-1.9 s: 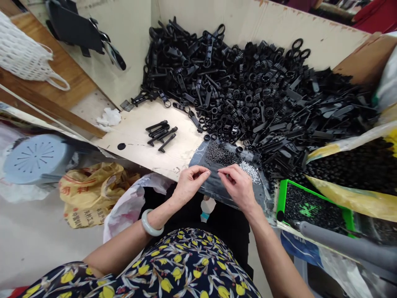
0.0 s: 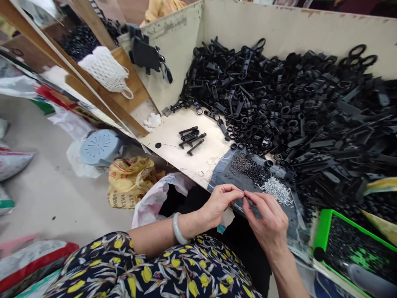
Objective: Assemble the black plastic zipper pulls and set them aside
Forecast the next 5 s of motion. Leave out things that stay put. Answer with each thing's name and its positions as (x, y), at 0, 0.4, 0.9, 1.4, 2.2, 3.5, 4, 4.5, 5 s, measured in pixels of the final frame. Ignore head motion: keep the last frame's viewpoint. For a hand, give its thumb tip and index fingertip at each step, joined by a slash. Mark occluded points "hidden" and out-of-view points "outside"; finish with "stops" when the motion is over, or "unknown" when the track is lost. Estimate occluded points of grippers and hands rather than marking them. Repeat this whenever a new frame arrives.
black plastic zipper pull body with ring end: (188, 131) (188, 131) (203, 138) (222, 158) (242, 201) (242, 204) (241, 203) (240, 196) (239, 203)
tiny black pin with spring: (244, 194) (252, 191) (259, 194) (261, 196) (250, 200) (246, 202) (245, 203) hidden hidden
left hand: (244, 194)/(242, 196) (227, 169)/(228, 172) (205, 141)/(206, 137) (225, 154)/(225, 148) (248, 195)/(251, 199) (248, 203)/(245, 190) (247, 207)/(245, 191) (243, 206)/(244, 189) (246, 205)/(244, 193)
right hand: (247, 200)/(243, 193) (253, 196)/(251, 192) (262, 199)/(259, 195) (263, 200)/(260, 197) (253, 205)/(251, 202) (250, 208)/(245, 203) (248, 205)/(246, 207) (242, 204)/(242, 203) (248, 223)/(235, 213)

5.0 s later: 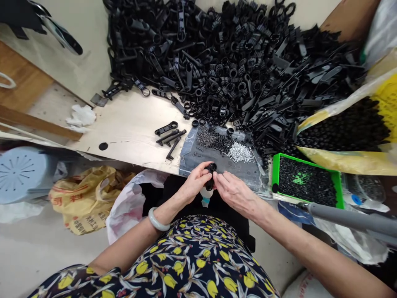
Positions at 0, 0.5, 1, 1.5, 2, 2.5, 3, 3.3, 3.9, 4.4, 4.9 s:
black plastic zipper pull body with ring end: (211, 175) (204, 172) (210, 167) (211, 166) (212, 166) (213, 165) (218, 158) (218, 162) stops
small black plastic ring: (230, 131) (230, 131) (230, 131) (226, 160) (229, 157) (229, 157) hidden hidden hidden hidden hidden
flat black plastic lever piece: hidden hidden hidden hidden (268, 116) (249, 107) (223, 157) (221, 165) (222, 168) (218, 173) hidden
left hand: (217, 175)/(215, 165) (211, 168)/(207, 161) (216, 162)/(212, 155) (216, 160)/(216, 156) (218, 160)/(215, 156) (218, 159)/(217, 155) (221, 151)/(218, 148) (223, 157)/(217, 149) (224, 159)/(224, 156) (223, 160)/(221, 158) (225, 165)/(222, 160)
right hand: (224, 189)/(211, 185) (248, 126)/(244, 123) (233, 137)/(230, 134) (231, 162)/(228, 157) (264, 115)/(268, 110) (249, 111)/(250, 108) (234, 162)/(223, 153) (227, 177)/(220, 164) (227, 181)/(222, 169) (223, 183)/(219, 173) (219, 176)/(217, 176)

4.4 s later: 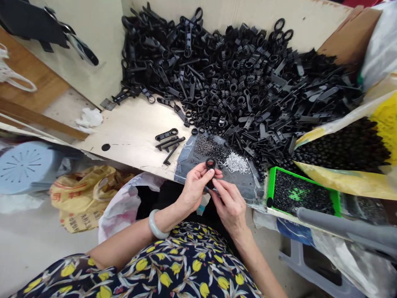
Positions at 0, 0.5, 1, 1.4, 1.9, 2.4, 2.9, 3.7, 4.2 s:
black plastic zipper pull body with ring end: (210, 175) (212, 174) (215, 175) (212, 178) (215, 181) (214, 185) (215, 188) (212, 181) (214, 184)
left hand: (216, 170)/(215, 167) (217, 175)/(216, 169) (219, 179)/(222, 180) (217, 180)/(222, 183) (217, 189)/(221, 183) (215, 197)/(220, 187) (214, 201)/(217, 201) (216, 194)/(223, 182) (213, 197)/(218, 192)
right hand: (215, 193)/(212, 182) (211, 186)/(210, 185) (211, 189)/(209, 182) (229, 185)/(232, 175) (217, 183)/(214, 176) (212, 190)/(208, 179) (210, 195)/(208, 183) (210, 186)/(209, 174) (212, 188)/(208, 177)

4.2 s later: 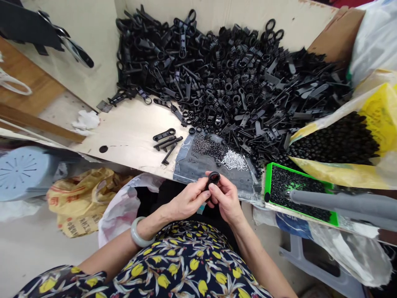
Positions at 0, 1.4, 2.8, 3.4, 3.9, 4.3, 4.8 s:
black plastic zipper pull body with ring end: (212, 180) (200, 170) (204, 167) (211, 175) (209, 175) (211, 175) (211, 179)
left hand: (211, 193)/(216, 189) (202, 174)/(206, 166) (208, 171)/(216, 167) (213, 185)/(217, 183) (209, 183)/(210, 186) (210, 185)/(215, 177) (208, 191)/(214, 184)
right hand: (210, 185)/(206, 174) (207, 188)/(213, 180) (206, 184)/(205, 177) (209, 178)/(205, 173) (208, 180)/(204, 174) (211, 180)/(207, 172) (209, 187)/(205, 175)

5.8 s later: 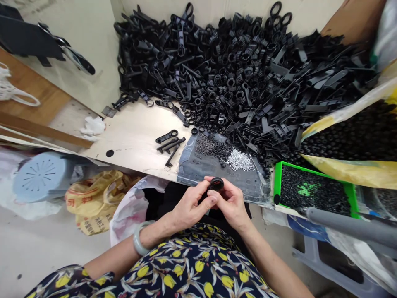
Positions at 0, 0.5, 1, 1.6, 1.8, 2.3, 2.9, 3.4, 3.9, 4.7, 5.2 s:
black plastic zipper pull body with ring end: (215, 185) (219, 173) (206, 178) (219, 176) (221, 176) (222, 178) (225, 181) (224, 179) (224, 180) (224, 179) (230, 176)
grey electric screwdriver: (357, 228) (357, 228) (357, 228) (357, 228) (357, 228) (357, 228) (357, 228) (357, 228) (357, 228) (349, 189) (271, 180)
left hand: (217, 197)/(217, 193) (221, 186)/(227, 176) (211, 186)/(216, 173) (225, 166)/(225, 165) (225, 167)/(229, 166) (227, 180)/(228, 178) (230, 181)/(226, 179) (228, 179)/(224, 177) (229, 180)/(224, 179) (227, 180)/(228, 177) (228, 179)/(229, 177)
right hand: (208, 191)/(204, 180) (219, 175)/(209, 162) (214, 179)/(207, 179) (241, 183)/(238, 176) (246, 180)/(240, 176) (234, 169)/(234, 172) (236, 178)/(235, 181) (231, 178)/(231, 181) (228, 176)/(229, 180) (314, 186)/(332, 176) (240, 171)/(239, 161)

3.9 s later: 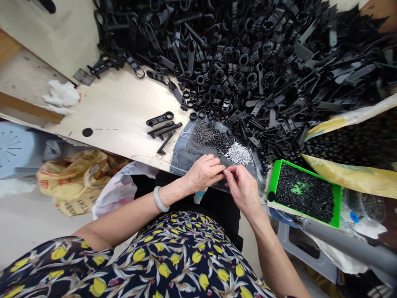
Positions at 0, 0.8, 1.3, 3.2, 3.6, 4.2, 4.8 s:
black plastic zipper pull body with ring end: (221, 174) (222, 173) (228, 171) (134, 180) hidden hidden hidden
grey electric screwdriver: (354, 247) (389, 221) (292, 203) hidden (366, 283) stops
tiny metal spring: hidden hidden hidden hidden hidden (198, 148) (199, 163)
left hand: (226, 174)/(221, 172) (226, 175)/(226, 171) (226, 174)/(227, 171) (142, 192)/(146, 182) (197, 152)/(198, 153) (198, 149)/(199, 154) (200, 167)/(202, 169)
right hand: (227, 171)/(227, 174) (323, 194)/(341, 184) (246, 170)/(245, 159) unknown

